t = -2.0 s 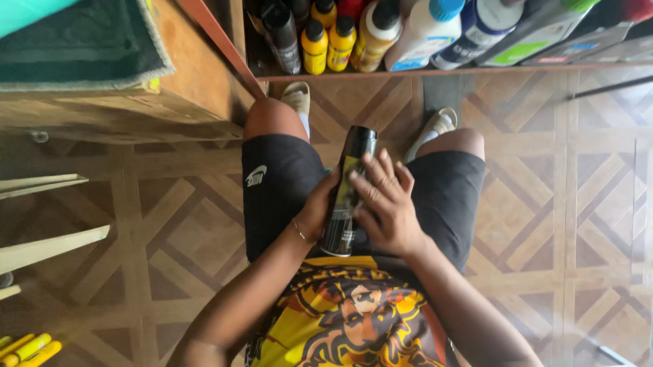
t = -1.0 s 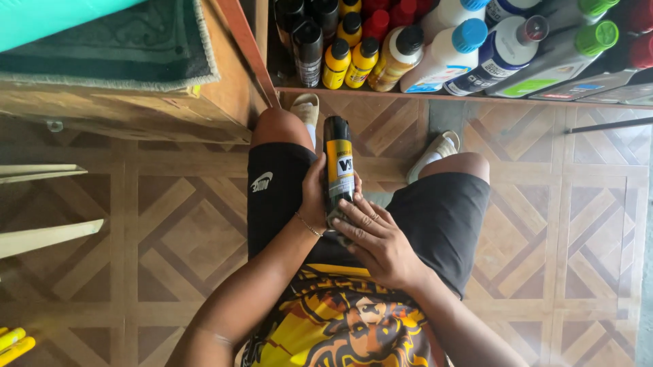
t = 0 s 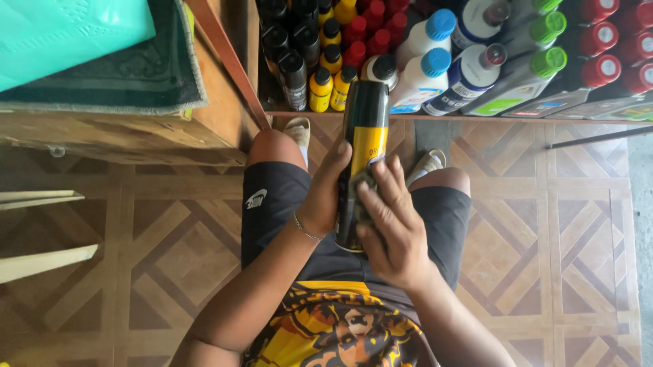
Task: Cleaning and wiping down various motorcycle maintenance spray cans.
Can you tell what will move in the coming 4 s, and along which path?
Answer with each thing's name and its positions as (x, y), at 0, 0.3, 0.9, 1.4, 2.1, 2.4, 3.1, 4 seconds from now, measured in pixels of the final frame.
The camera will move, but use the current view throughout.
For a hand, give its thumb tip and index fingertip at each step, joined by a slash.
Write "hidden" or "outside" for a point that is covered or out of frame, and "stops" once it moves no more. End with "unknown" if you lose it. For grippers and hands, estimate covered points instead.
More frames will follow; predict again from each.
black and yellow spray can: (362, 163) (366, 156) (369, 202) (354, 163) (355, 247) (357, 249) (367, 253) (390, 241)
small olive-grey rag: (362, 189) (359, 218) (380, 191) (345, 233) (423, 169) (424, 197) (432, 207) (461, 239)
left hand: (346, 141)/(364, 122) (343, 142)/(365, 111) (354, 186)/(373, 148) (331, 150)/(352, 113) (332, 215)/(380, 232) (338, 214)/(390, 233) (352, 248)/(397, 220) (377, 290)/(400, 202)
right hand: (357, 224)/(359, 185) (363, 247)/(360, 214) (376, 226)/(383, 186) (354, 258)/(345, 228) (429, 197)/(435, 144) (422, 234)/(427, 161) (422, 211)/(409, 187) (430, 247)/(445, 241)

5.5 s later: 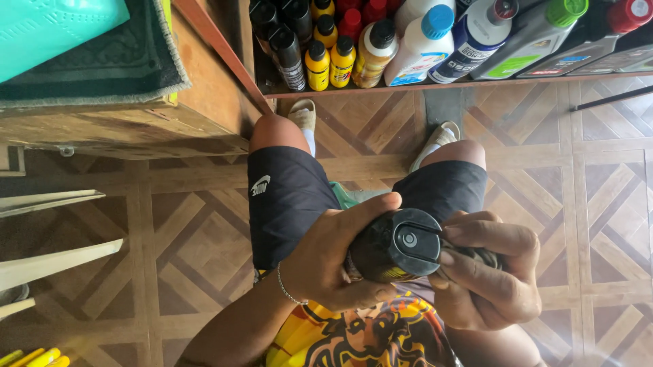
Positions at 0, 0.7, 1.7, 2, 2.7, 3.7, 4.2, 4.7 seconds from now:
black and yellow spray can: (393, 246) (391, 246) (397, 223) (400, 232) (390, 228) (392, 232) (394, 238) (375, 180)
small olive-grey rag: (475, 257) (463, 233) (443, 215) (444, 225) (437, 220) (446, 223) hidden hidden
left hand: (390, 292)/(397, 199) (395, 277)/(404, 207) (404, 253)/(389, 183) (401, 257)/(391, 208) (397, 265)/(398, 189) (396, 254)/(393, 188) (372, 236)/(420, 186) (350, 187)/(366, 135)
right hand: (434, 270)/(444, 263) (453, 281)/(430, 239) (373, 266)/(427, 165) (386, 258)/(401, 203) (398, 236)/(399, 183) (400, 215)/(395, 200) (477, 162)/(468, 155) (320, 307)/(299, 279)

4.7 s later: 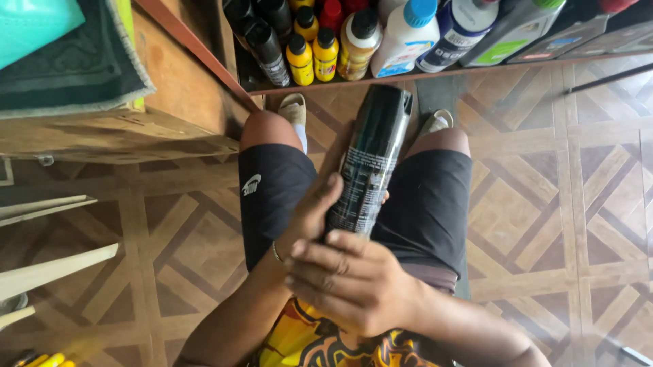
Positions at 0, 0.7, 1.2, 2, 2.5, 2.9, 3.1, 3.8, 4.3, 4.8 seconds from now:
black and yellow spray can: (367, 171) (380, 211) (355, 162) (375, 221) (337, 152) (365, 212) (371, 226) (342, 163) (381, 224) (359, 214)
small olive-grey rag: hidden (423, 161) (424, 164) (425, 167) (321, 233) (373, 171) (399, 156) (330, 211) (403, 158) (372, 167)
left hand: (341, 180)/(358, 125) (358, 208)/(383, 150) (323, 188)/(324, 158) (372, 220)/(383, 153) (317, 157)/(319, 110) (370, 198)/(374, 158) (377, 234)/(382, 170) (323, 162)/(334, 122) (386, 228)/(384, 167) (349, 171)/(363, 136)
right hand: (314, 303)/(293, 276) (421, 165)/(427, 104) (317, 269)/(306, 238) (418, 168)/(422, 123) (318, 247)/(314, 198) (370, 189)/(378, 125) (397, 169)/(409, 108) (316, 248)/(320, 193) (397, 154)/(413, 97) (365, 186)/(379, 129)

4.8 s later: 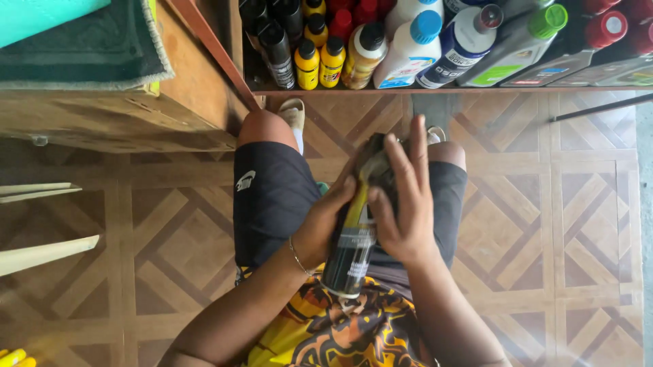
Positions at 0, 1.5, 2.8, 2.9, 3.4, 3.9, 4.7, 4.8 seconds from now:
black and yellow spray can: (359, 216) (359, 202) (256, 65) (253, 61) (243, 48) (237, 56) stops
black and yellow spray can: (276, 55) (276, 55) (276, 55) (276, 55) (276, 55) (284, 70) (308, 168) (323, 182)
small olive-grey rag: (377, 171) (366, 171) (393, 170) (392, 170) (385, 166) (385, 164) (389, 191) (348, 220)
left hand: (354, 173)/(367, 141) (350, 172)/(342, 122) (256, 77)/(254, 45) (244, 67)/(249, 50) (263, 73)/(261, 40) (289, 81)/(276, 53) (277, 125)/(281, 90) (294, 124)/(307, 96)
right hand: (369, 189)/(387, 134) (361, 200)/(370, 156) (399, 165)/(394, 151) (397, 164)/(392, 152) (390, 160)/(384, 148) (390, 162)/(384, 150) (395, 199)/(390, 176) (363, 234)/(358, 203)

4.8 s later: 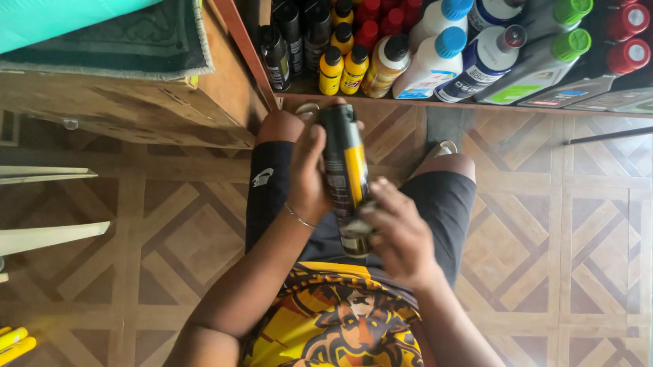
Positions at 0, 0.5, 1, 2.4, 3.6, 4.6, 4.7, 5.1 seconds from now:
black and yellow spray can: (348, 179) (364, 227) (358, 219) (367, 187) (371, 207) (353, 172) (355, 171) (381, 198)
small olive-grey rag: (360, 222) (360, 183) (356, 154) (351, 144) (358, 164) (362, 230) (362, 229) (428, 233)
left hand: (316, 126)/(329, 101) (352, 158)/(373, 138) (342, 152)/(363, 136) (354, 140)/(355, 112) (354, 120)/(375, 120) (329, 96)/(364, 61) (330, 98)/(370, 68) (352, 144)/(408, 118)
right hand: (374, 237)/(371, 206) (357, 225)/(362, 156) (343, 229)/(366, 157) (357, 193)/(359, 143) (341, 232)/(363, 147) (352, 267)/(354, 233) (357, 269)/(362, 233) (378, 261)/(430, 187)

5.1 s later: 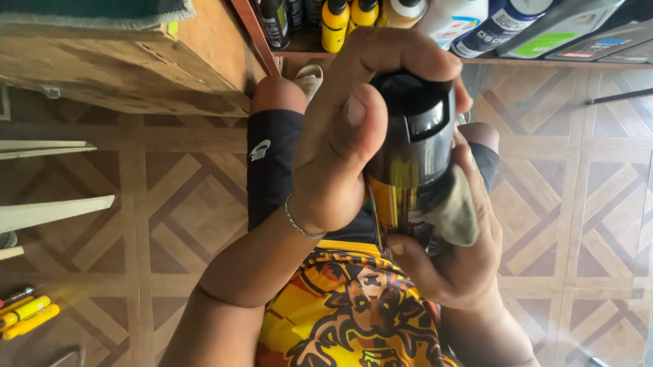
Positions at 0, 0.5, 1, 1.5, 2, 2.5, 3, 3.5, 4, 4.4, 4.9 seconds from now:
black and yellow spray can: (410, 173) (366, 113) (355, 116) (389, 169) (356, 140) (346, 133) (407, 163) (399, 221) (385, 145) (337, 87) (287, 1)
small olive-grey rag: (451, 209) (432, 201) (430, 199) (395, 192) (379, 228) (381, 269) (432, 194) (421, 176) (410, 158) (392, 155) (387, 152)
left hand: (368, 100)/(439, 65) outside (318, 34)/outside (376, 120)/(390, 49) (309, 65)/(338, 2) (285, 38)/outside (419, 150)/(414, 87) (412, 204)/(437, 153) (408, 114)/(389, 98) (359, 61)/(327, 22) (302, 16)/outside
right hand: (393, 241)/(456, 156) (391, 237)/(432, 168) (408, 245)/(419, 171) (389, 259)/(418, 147) (363, 274)/(380, 194) (364, 293)/(351, 273) (388, 238)/(398, 182) (434, 254)/(379, 223) (374, 185)/(395, 140) (401, 175)/(390, 139) (387, 162)/(384, 138)

